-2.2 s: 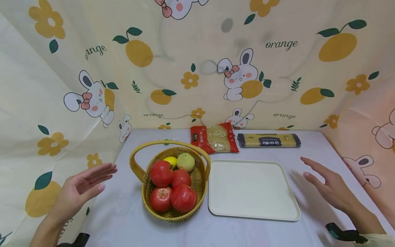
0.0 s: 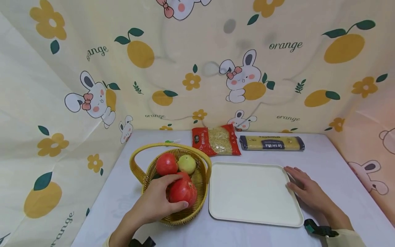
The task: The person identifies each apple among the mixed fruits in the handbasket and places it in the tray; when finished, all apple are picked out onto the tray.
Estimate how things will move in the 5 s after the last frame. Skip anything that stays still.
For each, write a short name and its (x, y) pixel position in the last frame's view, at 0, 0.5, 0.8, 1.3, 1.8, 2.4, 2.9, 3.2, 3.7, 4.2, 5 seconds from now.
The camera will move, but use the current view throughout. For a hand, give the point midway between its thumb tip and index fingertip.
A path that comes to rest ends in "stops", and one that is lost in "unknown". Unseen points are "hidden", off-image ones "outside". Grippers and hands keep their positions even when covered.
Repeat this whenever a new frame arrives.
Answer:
ridged red apple: (183, 194) (196, 187) (220, 195) (257, 193) (269, 181) (273, 175) (277, 174) (277, 174) stops
left hand: (191, 189) (200, 183) (223, 191) (260, 189) (274, 177) (277, 171) (280, 172) (278, 170) (277, 177) (266, 187) (187, 174)

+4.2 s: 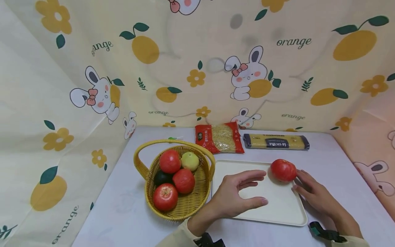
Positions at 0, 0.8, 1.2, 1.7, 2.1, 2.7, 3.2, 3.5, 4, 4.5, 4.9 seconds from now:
red apple: (170, 161) (170, 161) (170, 161) (172, 161) (174, 162) (179, 162) (204, 182) (224, 186) (258, 195) (273, 196) (281, 197)
left hand: (270, 186) (190, 171) (178, 158) (179, 157) (181, 160) (185, 161) (207, 178) (227, 183) (262, 192) (278, 193) (285, 193)

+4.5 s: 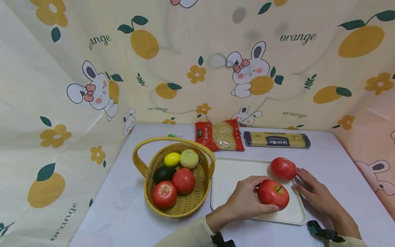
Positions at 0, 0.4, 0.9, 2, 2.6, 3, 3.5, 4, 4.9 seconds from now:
red apple: (273, 196) (281, 195) (286, 194) stops
red apple: (184, 180) (184, 180) (184, 180) (184, 180) (184, 180) (184, 180) (185, 178) (190, 181) (194, 174)
left hand: (278, 192) (285, 192) (290, 193) (264, 202) (199, 183) (191, 176) (191, 177) (198, 179) (200, 174)

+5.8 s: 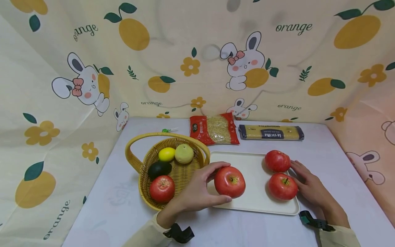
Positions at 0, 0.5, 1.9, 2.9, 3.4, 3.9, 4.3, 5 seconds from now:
red apple: (230, 183) (245, 176) (253, 162) stops
left hand: (235, 181) (251, 174) (258, 159) (268, 174) (245, 195) (185, 188) (166, 189) (180, 195)

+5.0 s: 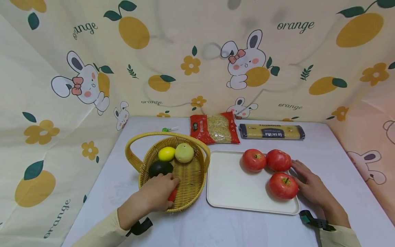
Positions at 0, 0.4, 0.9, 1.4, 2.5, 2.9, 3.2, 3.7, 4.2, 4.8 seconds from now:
red apple: (168, 191) (177, 187) (178, 186) (180, 179) (227, 192) (241, 190) (248, 187) (252, 186) (257, 185) (257, 183)
left hand: (180, 194) (187, 187) (187, 185) (188, 178) (232, 193) (247, 189) (253, 185) (258, 184) stops

